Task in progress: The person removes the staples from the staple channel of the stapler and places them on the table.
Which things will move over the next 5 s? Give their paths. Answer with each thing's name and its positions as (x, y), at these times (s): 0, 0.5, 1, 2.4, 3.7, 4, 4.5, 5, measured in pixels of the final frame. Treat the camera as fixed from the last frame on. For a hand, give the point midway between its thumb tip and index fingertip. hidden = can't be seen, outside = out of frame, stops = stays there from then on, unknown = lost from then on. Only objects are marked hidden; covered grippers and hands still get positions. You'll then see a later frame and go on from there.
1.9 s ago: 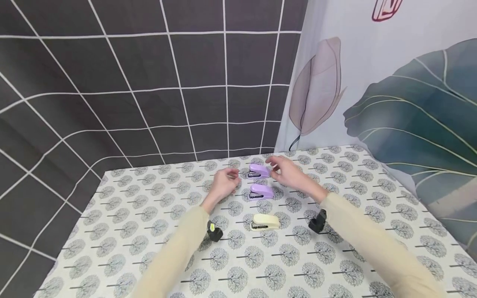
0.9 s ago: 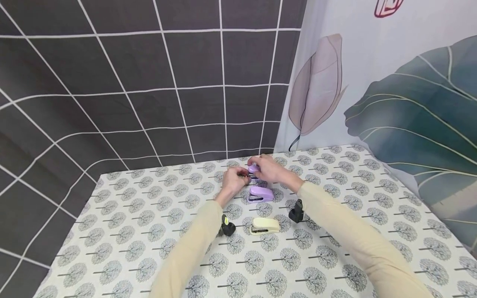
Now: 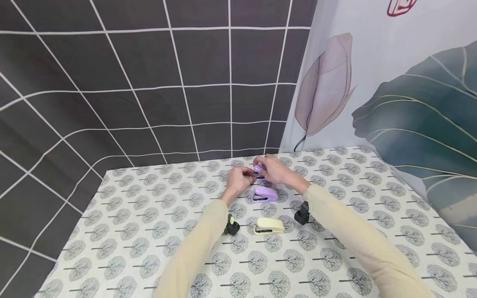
purple stapler: (259, 171) (265, 172) (270, 174) (274, 174) (284, 168) stops
right hand: (260, 170) (270, 165) (279, 164) (291, 170) (265, 177) (264, 177) stops

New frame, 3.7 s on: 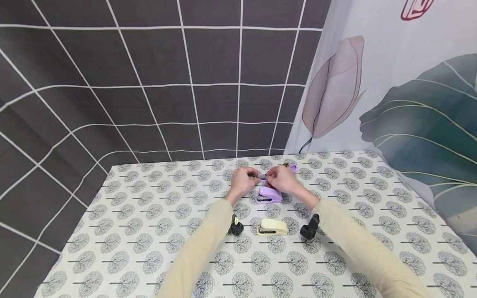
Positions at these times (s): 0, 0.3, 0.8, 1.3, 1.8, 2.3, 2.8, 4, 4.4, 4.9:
purple stapler: (289, 170) (289, 170) (290, 169) (290, 169) (290, 169) (267, 177) (276, 176) stops
right hand: (270, 178) (269, 178) (269, 177) (267, 175) (268, 174) (277, 168) (290, 163) (309, 172) (306, 176) (305, 177)

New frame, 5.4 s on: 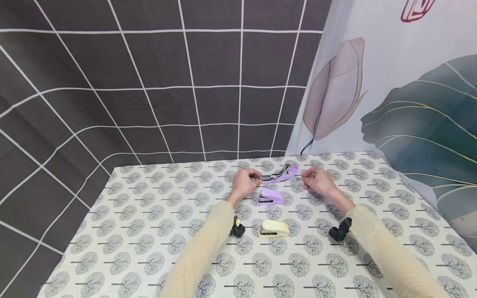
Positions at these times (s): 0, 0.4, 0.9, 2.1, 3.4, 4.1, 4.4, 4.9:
left hand: (265, 180) (265, 180) (259, 183) (265, 201) stops
right hand: (308, 179) (310, 179) (299, 188) (269, 195) (277, 192) (287, 190) (290, 192) (295, 191)

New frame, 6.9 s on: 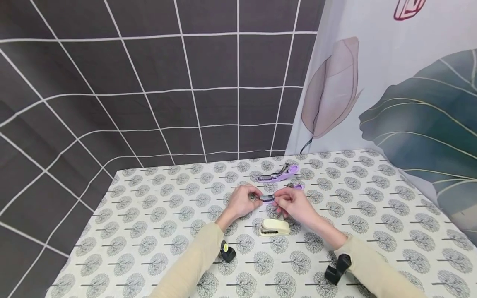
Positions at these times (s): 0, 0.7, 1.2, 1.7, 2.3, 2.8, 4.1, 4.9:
purple stapler: (274, 198) (293, 190) (294, 190) (295, 190) (295, 190) (296, 189) (280, 197) (282, 196)
right hand: (279, 200) (273, 200) (272, 199) (270, 199) (269, 197) (272, 195) (293, 185) (308, 183)

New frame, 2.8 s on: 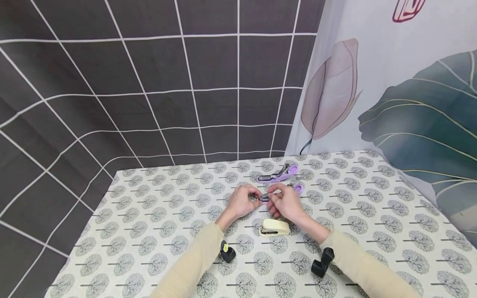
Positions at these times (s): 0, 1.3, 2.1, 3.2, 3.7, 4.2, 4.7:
purple stapler: (295, 190) (280, 198) stops
strip of staples: hidden hidden (301, 183) (312, 190) (308, 196) stops
right hand: (271, 196) (293, 185) (307, 183) (319, 189) (316, 195) (314, 197) (315, 199)

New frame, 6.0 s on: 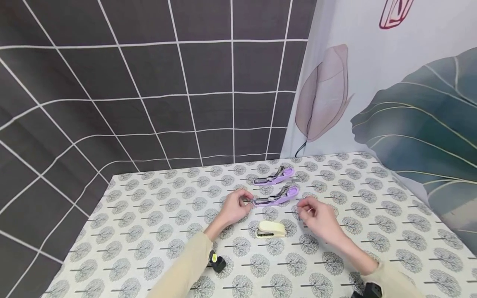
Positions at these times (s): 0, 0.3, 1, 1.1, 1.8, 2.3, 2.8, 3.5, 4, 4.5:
left hand: (255, 204) (253, 217) (264, 234) stops
right hand: (302, 210) (286, 221) (271, 229) (270, 230) (267, 231) (268, 229) (270, 228) (273, 226) (282, 225) (288, 224)

